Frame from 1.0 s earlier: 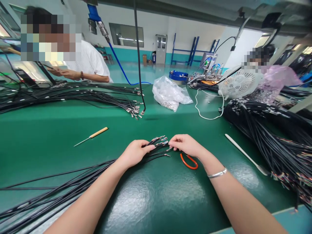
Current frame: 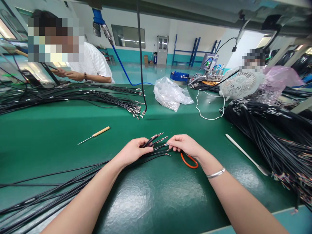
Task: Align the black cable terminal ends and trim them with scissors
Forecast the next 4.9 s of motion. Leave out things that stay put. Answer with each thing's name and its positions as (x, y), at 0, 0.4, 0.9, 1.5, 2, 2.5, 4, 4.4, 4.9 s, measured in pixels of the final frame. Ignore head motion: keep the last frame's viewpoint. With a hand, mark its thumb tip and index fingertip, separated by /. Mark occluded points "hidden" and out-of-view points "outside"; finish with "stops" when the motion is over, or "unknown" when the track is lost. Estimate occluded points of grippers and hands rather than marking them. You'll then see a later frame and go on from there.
bundle of black cables with metal terminals: (88, 177) (89, 177) (82, 179) (79, 184) (74, 193) (75, 192) (84, 179) stops
left hand: (154, 148)/(152, 148) (153, 149)/(151, 149) (153, 148)/(151, 148) (152, 156)/(153, 150) (150, 159)/(150, 150) (149, 159)/(153, 150) (153, 151)/(153, 141) stops
right hand: (168, 142)/(169, 146) (168, 144)/(169, 143) (171, 149)/(170, 150) (168, 147)/(169, 149) (169, 152)/(171, 155) (166, 155)/(169, 158) (166, 143)/(167, 146) stops

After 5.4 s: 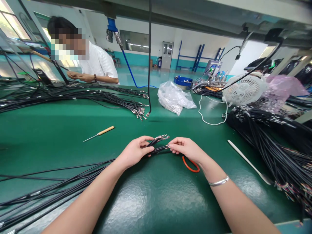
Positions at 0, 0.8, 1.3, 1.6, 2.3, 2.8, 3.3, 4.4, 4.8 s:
left hand: (155, 148)/(156, 142) (151, 151)/(154, 144) (152, 150)/(156, 142) (157, 151)/(163, 143) (155, 148)/(159, 148) (158, 148)/(163, 147) (156, 152)/(160, 146) stops
right hand: (170, 146)/(169, 147) (173, 146)/(168, 145) (170, 148)/(168, 150) (170, 150)/(168, 149) (168, 145)/(165, 141) (167, 147)/(164, 144) (173, 144)/(170, 141) (168, 148)/(167, 146) (166, 147)/(165, 148)

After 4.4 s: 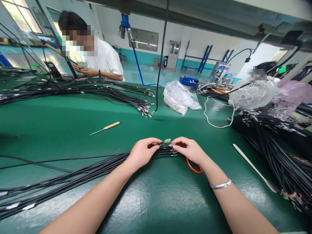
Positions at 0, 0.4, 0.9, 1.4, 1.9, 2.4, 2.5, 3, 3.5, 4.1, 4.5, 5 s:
orange-handled scissors: (194, 164) (194, 164) (194, 164) (194, 164) (194, 164) (192, 163) (191, 162) (174, 148) (164, 143) (161, 146) stops
left hand: (160, 146)/(163, 144) (161, 148)/(164, 146) (162, 148)/(163, 146) (163, 144)/(166, 140) (160, 141)/(162, 142) (161, 145)/(165, 146) (160, 145)/(164, 146) (155, 139)/(159, 139) stops
right hand: (173, 146)/(172, 144) (171, 145)/(170, 146) (171, 145)/(171, 147) (171, 143)/(169, 145) (190, 142)/(189, 141) (197, 161)/(194, 152) (197, 160)/(193, 152) (181, 153)/(176, 143) (169, 148)/(166, 142) stops

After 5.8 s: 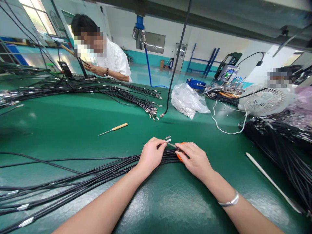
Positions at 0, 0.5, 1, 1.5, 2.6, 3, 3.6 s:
orange-handled scissors: (180, 152) (181, 152) (180, 152) (180, 152) (179, 151) (205, 145) (202, 148)
left hand: (165, 144)/(168, 144) (165, 144)/(168, 145) (165, 144)/(168, 144) (165, 144)/(168, 145) (164, 144)/(168, 145) (164, 144)/(169, 142) (172, 156)/(177, 146)
right hand: (179, 151)/(176, 145) (182, 148)/(179, 142) (179, 152)/(176, 145) (179, 152)/(176, 145) (178, 152)/(174, 146) (202, 146)/(199, 140) (197, 144)/(193, 139)

